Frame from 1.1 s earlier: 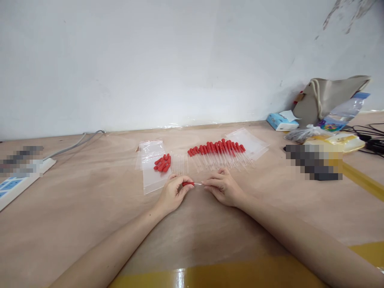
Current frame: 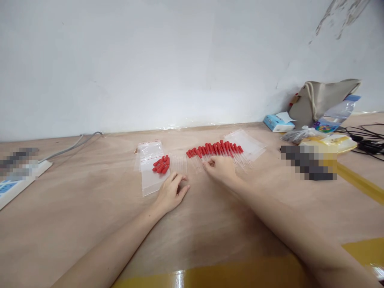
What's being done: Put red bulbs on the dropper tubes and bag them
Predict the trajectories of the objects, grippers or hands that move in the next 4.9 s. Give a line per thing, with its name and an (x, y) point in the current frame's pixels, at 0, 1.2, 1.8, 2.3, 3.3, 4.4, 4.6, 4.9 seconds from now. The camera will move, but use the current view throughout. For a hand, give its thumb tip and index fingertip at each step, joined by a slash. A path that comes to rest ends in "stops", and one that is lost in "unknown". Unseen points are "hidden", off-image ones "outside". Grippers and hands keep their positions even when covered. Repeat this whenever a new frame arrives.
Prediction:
red rubber bulb: hidden hidden hidden (156, 154) (186, 186) (194, 164) (204, 152) (197, 154)
clear dropper tube: hidden (185, 166) (205, 164) (210, 168) (198, 185) (203, 172) (210, 159) (201, 163)
left hand: (187, 186)/(188, 181) (154, 161)/(151, 161) (164, 156)/(161, 160) (157, 151)/(157, 152) (188, 188)/(192, 188) (183, 180)/(182, 172) (184, 185)/(186, 181) (185, 187)/(187, 183)
right hand: (206, 162)/(208, 169) (190, 163)/(191, 165) (208, 166)/(209, 168) (216, 171)/(216, 172) (208, 184)/(199, 184) (208, 174)/(210, 178) (210, 157)/(212, 163) (205, 157)/(209, 162)

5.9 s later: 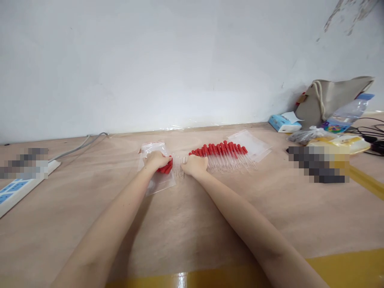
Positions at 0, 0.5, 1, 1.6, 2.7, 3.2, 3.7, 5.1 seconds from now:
red rubber bulb: (172, 169) (184, 171) (189, 181) (191, 187) (200, 153) (198, 154) hidden hidden
clear dropper tube: (184, 167) (204, 167) (202, 181) (202, 185) (204, 162) (200, 163) hidden hidden
red rubber bulb: hidden hidden hidden hidden hidden hidden (161, 165) (187, 180)
clear dropper tube: hidden hidden hidden hidden hidden hidden (185, 167) (201, 179)
left hand: (171, 159)/(166, 164) (184, 172)/(184, 166) (191, 183)/(193, 180) (193, 188)/(194, 190) (188, 185)/(190, 179) (189, 186)/(191, 183) (165, 165)/(161, 164) (188, 183)/(191, 179)
right hand: (183, 164)/(187, 166) (210, 171)/(209, 171) (209, 184)/(207, 184) (208, 184)/(204, 186) (207, 157)/(208, 162) (203, 158)/(205, 163) (187, 163)/(193, 167) (210, 181)/(203, 179)

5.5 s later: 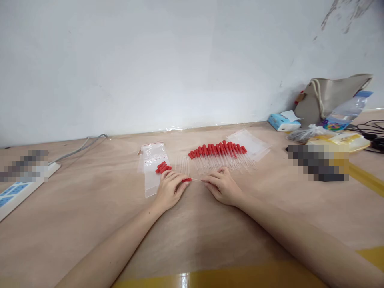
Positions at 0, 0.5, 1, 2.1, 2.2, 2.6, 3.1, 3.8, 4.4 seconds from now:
red rubber bulb: (187, 181) (189, 187) (189, 187) (197, 159) (197, 154) (195, 154) hidden hidden hidden
clear dropper tube: (200, 181) (200, 185) (200, 185) (205, 168) (203, 163) (198, 163) hidden hidden hidden
red rubber bulb: hidden hidden hidden hidden hidden hidden (165, 163) (168, 154) (190, 185)
clear dropper tube: hidden hidden hidden hidden hidden hidden (187, 166) (195, 157) (203, 183)
clear zip bag: (157, 179) (157, 179) (157, 179) (159, 176) (159, 176) (163, 175) (169, 178) stops
left hand: (189, 182)/(190, 180) (191, 186)/(192, 189) (192, 186)/(194, 187) (172, 167)/(169, 157) (170, 163)/(167, 156) (175, 159)/(173, 155) (169, 161)/(168, 162) (169, 156)/(168, 157) (192, 187)/(193, 184)
right hand: (208, 183)/(201, 181) (206, 185)/(201, 185) (208, 182)/(203, 185) (206, 168)/(208, 174) (204, 163)/(207, 169) (198, 159)/(201, 164) (190, 164)/(194, 168) (197, 164)/(198, 166) (211, 185)/(207, 184)

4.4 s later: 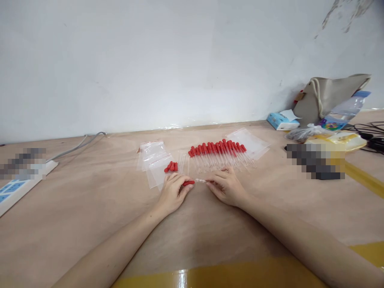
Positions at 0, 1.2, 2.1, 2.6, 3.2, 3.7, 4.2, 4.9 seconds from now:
red rubber bulb: (189, 183) (191, 188) (197, 151) hidden hidden hidden hidden hidden
clear dropper tube: (203, 182) (200, 188) (200, 159) hidden hidden hidden hidden hidden
red rubber bulb: hidden hidden hidden (168, 167) (170, 163) (186, 177) (187, 180) (188, 188)
clear dropper tube: hidden hidden hidden (187, 164) (197, 157) (200, 177) (199, 181) (199, 187)
left hand: (192, 185)/(192, 182) (195, 189)/(195, 190) (176, 177)/(173, 163) (175, 171)/(176, 166) (171, 168)/(171, 164) (188, 180)/(182, 180) (188, 181)/(191, 177) (194, 189)/(195, 190)
right hand: (210, 183)/(206, 183) (205, 187)/(203, 189) (198, 155)/(202, 161) (188, 163)/(193, 167) (202, 161)/(201, 160) (208, 180)/(203, 179) (206, 183)/(200, 182) (205, 185)/(201, 187)

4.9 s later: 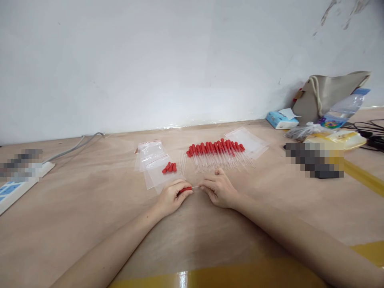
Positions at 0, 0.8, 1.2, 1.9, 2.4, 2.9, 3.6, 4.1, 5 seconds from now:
red rubber bulb: (187, 189) (189, 152) (189, 153) hidden hidden hidden hidden hidden hidden
clear dropper tube: (197, 187) (191, 163) (190, 164) hidden hidden hidden hidden hidden hidden
red rubber bulb: (165, 170) (165, 171) (165, 171) (162, 162) (177, 171) (186, 180) (188, 186) (185, 180) (183, 154)
clear dropper tube: hidden hidden hidden (182, 162) (200, 169) (200, 178) (199, 185) (196, 183) (185, 163)
left hand: (192, 190)/(194, 191) (171, 171)/(172, 164) (171, 171)/(172, 164) (164, 165)/(165, 159) (180, 174)/(178, 169) (188, 182)/(192, 177) (191, 188)/(194, 187) (186, 182)/(189, 176) (171, 172)/(172, 169)
right hand: (204, 186)/(200, 188) (192, 158)/(196, 163) (190, 159)/(195, 163) (182, 163)/(185, 164) (209, 172)/(205, 171) (208, 179)/(203, 179) (208, 183)/(201, 184) (203, 184)/(202, 187) (184, 162)/(188, 165)

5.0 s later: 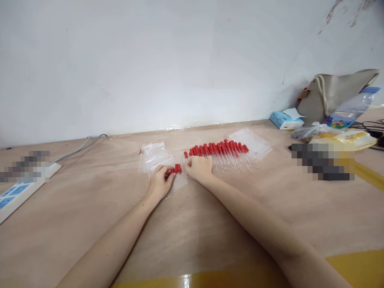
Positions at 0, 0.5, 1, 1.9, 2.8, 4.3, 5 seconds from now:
red rubber bulb: (170, 171) (167, 166) (194, 188) (193, 189) (205, 158) hidden hidden
clear dropper tube: hidden (186, 161) (210, 173) (204, 187) (212, 167) hidden hidden
red rubber bulb: hidden (176, 169) (176, 169) (176, 169) (176, 168) (166, 164) (191, 182)
clear dropper tube: hidden hidden hidden hidden hidden (181, 163) (205, 179)
left hand: (174, 173)/(175, 170) (167, 170)/(167, 163) (197, 189)/(198, 187) (195, 190)/(199, 189) (179, 172)/(180, 165) (166, 169)/(167, 166) (191, 185)/(194, 177)
right hand: (187, 163)/(191, 166) (189, 162)/(191, 164) (218, 177)/(213, 176) (212, 185)/(207, 186) (214, 169)/(215, 175) (183, 163)/(185, 162) (214, 182)/(209, 181)

